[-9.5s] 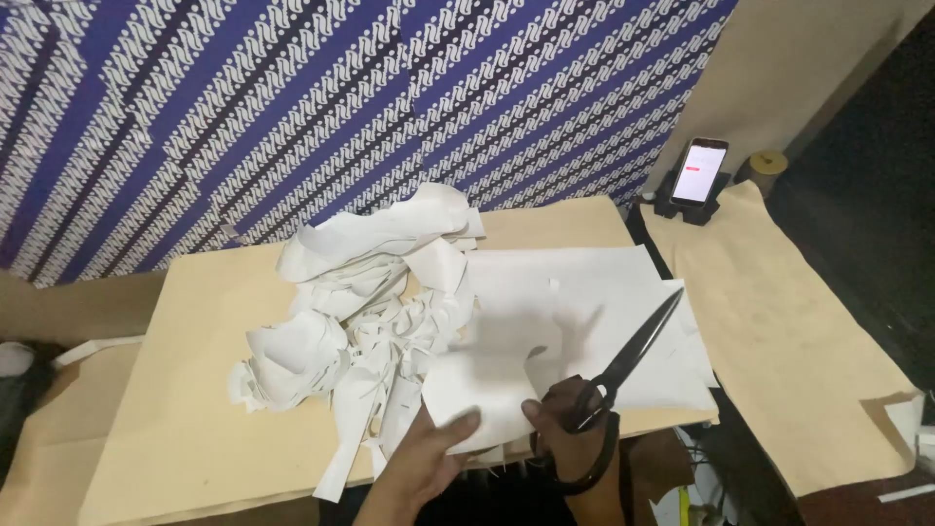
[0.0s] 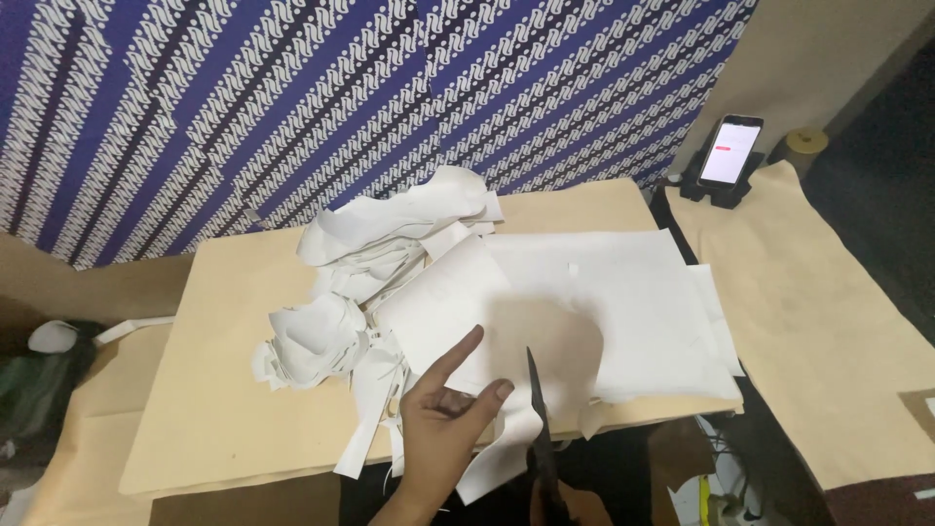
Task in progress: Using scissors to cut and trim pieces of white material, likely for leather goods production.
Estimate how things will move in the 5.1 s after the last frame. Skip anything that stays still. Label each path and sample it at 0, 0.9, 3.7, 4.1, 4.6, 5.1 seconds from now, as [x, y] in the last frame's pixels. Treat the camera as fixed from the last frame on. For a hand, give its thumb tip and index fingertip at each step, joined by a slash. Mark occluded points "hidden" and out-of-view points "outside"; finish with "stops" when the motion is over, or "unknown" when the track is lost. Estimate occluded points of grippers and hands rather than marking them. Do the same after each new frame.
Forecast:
black scissors: [542, 431] [544, 435] [539, 426] [556, 416] [560, 407] [554, 390]
long wavy white piece: [489, 343] [510, 328] [499, 355] [509, 384] [511, 374] [510, 367]
left hand: [505, 387]/[480, 331] [518, 391]/[521, 326] [486, 360]/[474, 311] [493, 370]/[505, 313] [501, 364]/[512, 308] [500, 354]/[509, 299]
right hand: [529, 509]/[530, 505] [555, 507]/[551, 510] [530, 486]/[522, 475] [544, 425]/[525, 459] [548, 469]/[554, 482] [540, 445]/[541, 438]

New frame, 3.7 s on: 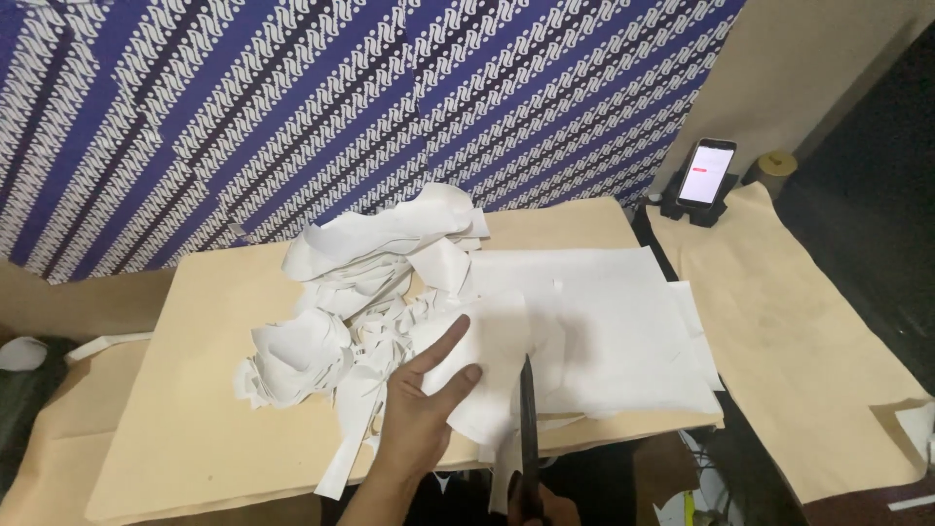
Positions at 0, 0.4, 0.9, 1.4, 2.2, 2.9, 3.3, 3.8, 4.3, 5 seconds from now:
black scissors: [529, 438] [545, 428] [548, 420] [543, 402] [541, 403] [569, 358] [551, 359] [564, 358] [586, 359] [535, 437]
long wavy white piece: [489, 365] [500, 394] [501, 383] [499, 376] [499, 388] [520, 434] [491, 399] [380, 204] [387, 226] [387, 226]
rounded white piece: hidden hidden hidden hidden hidden [423, 323] [448, 315] [448, 315] [470, 341] [446, 352]
left hand: [477, 369]/[465, 322] [484, 379]/[496, 323] [492, 374]/[503, 318] [490, 364]/[500, 309] [498, 366]/[498, 307] [391, 318]/[451, 302] [464, 374]/[433, 373] [400, 212]/[396, 217] [463, 346]/[470, 353] [438, 333]/[438, 328]
right hand: [520, 499]/[512, 488] [533, 437]/[514, 473] [538, 482]/[543, 496] [529, 458]/[530, 451] [539, 437]/[533, 437] [522, 413]/[549, 397] [547, 387]/[557, 373] [553, 379]/[569, 380] [573, 387]/[595, 371] [536, 461]/[532, 474]

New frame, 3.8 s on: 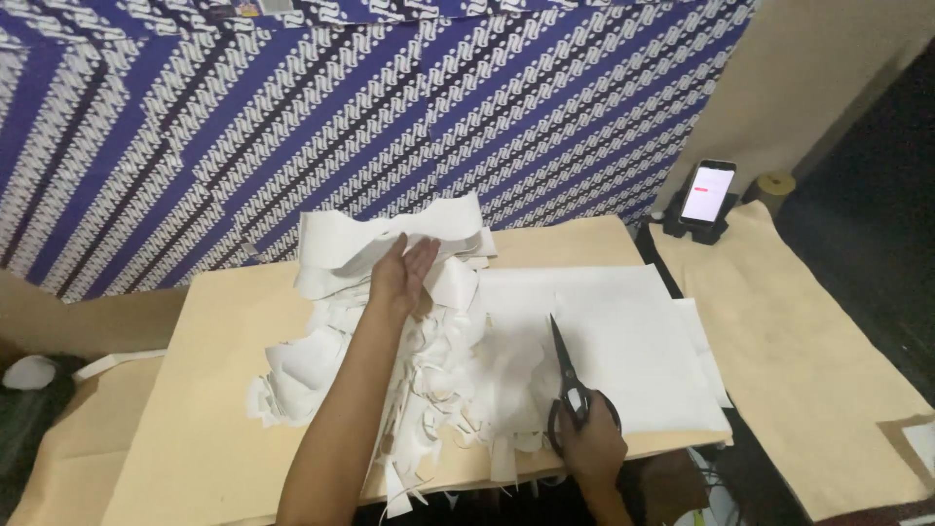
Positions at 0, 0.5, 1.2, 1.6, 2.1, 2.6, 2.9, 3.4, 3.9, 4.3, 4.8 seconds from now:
black scissors: [570, 383] [590, 383] [541, 462] [533, 458] [536, 473] [540, 460] [566, 448] [536, 453] [532, 440] [534, 433] [528, 449]
rounded white piece: [456, 339] [476, 365] [455, 378] [473, 426] [475, 447] [486, 446] [457, 352] [455, 368] [478, 383] [482, 384] [486, 387]
left hand: [410, 240]/[405, 244] [469, 370]/[476, 377] [447, 359]/[446, 353] [485, 397]/[473, 400] [502, 414]/[509, 408] [521, 411]/[492, 433] [442, 342]/[444, 355] [490, 377]/[470, 419] [505, 392]/[502, 436] [511, 392]/[496, 438] [509, 396]/[493, 422]
right hand: [559, 403]/[574, 404] [579, 411]/[600, 395] [542, 487]/[538, 500] [539, 485]/[524, 492] [535, 503]/[515, 489] [536, 509]/[539, 498] [566, 482]/[560, 496] [532, 469]/[528, 499] [527, 476]/[509, 450] [529, 469]/[518, 461] [514, 489]/[512, 502]

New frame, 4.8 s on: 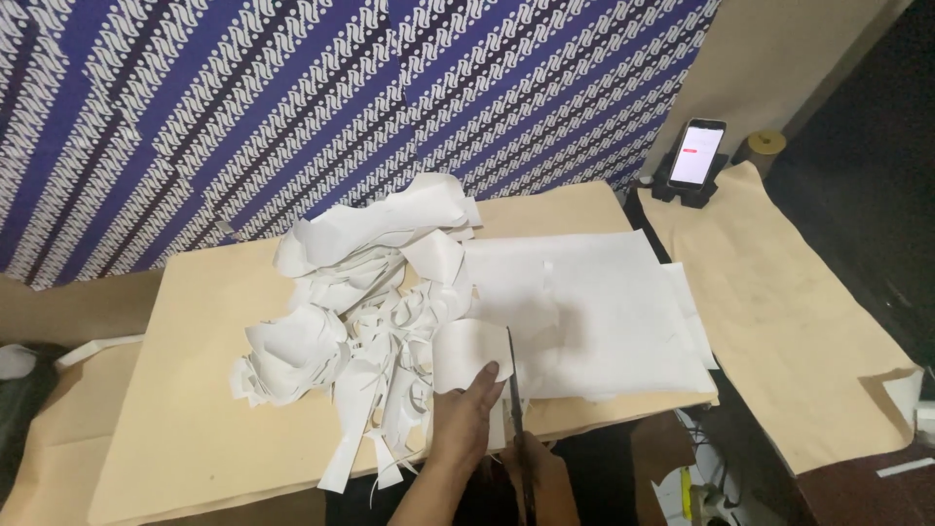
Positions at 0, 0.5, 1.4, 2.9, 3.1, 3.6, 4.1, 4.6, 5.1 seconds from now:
black scissors: [517, 413] [564, 382] [594, 387] [586, 414] [584, 420] [585, 430] [602, 438] [573, 432] [549, 459]
rounded white piece: [470, 355] [487, 406] [499, 401] [350, 344] [294, 332] [304, 336] stops
small white offcut piece: hidden hidden hidden hidden hidden hidden hidden [377, 358] [486, 411]
left hand: [493, 363]/[480, 389] [481, 385]/[475, 380] [461, 361]/[467, 356] [350, 350]/[347, 340] [318, 337]/[311, 333] [534, 376]/[524, 352] [524, 310]/[522, 312] [367, 338]/[357, 323] [495, 395]/[494, 390]
right hand: [503, 453]/[502, 465] [512, 406]/[529, 422] [530, 406]/[545, 411] [550, 420]/[558, 435] [550, 430]/[557, 439] [559, 442]/[563, 445] [573, 446]/[576, 461] [559, 455]/[555, 460] [548, 465]/[549, 498]

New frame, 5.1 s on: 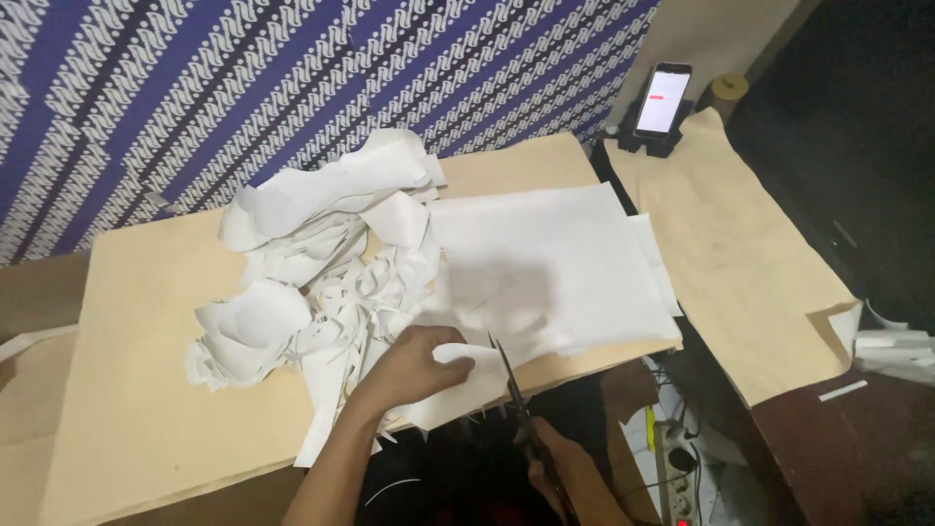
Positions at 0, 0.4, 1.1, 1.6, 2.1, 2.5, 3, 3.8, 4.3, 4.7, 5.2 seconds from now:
black scissors: [524, 416] [526, 424] [496, 397] [514, 412] [565, 403] [555, 395] [569, 390] [516, 280] stops
small white offcut piece: [460, 377] [422, 330] [441, 341] [341, 348] [266, 300] hidden hidden hidden hidden hidden hidden
bunch of white scraps: [373, 310] [373, 310] [373, 310] [373, 310] [373, 310] [373, 310] [393, 318] [370, 353] [342, 364] [333, 391] [348, 358]
left hand: [468, 361]/[467, 355] [413, 316]/[396, 315] [437, 351]/[434, 326] [337, 346]/[334, 338] [297, 320]/[286, 276] [484, 310]/[476, 279] [425, 321]/[396, 295] [423, 316]/[407, 290] [369, 402]/[305, 382] [354, 416]/[330, 399] [365, 389]/[318, 379]
right hand: [524, 421]/[526, 452] [528, 460]/[530, 465] [499, 409]/[495, 436] [511, 429]/[508, 452] [560, 419]/[554, 436] [552, 410]/[542, 426] [556, 407]/[550, 417] [515, 300]/[537, 285] [359, 338]/[372, 281] [364, 331]/[381, 340] [420, 310]/[438, 310]

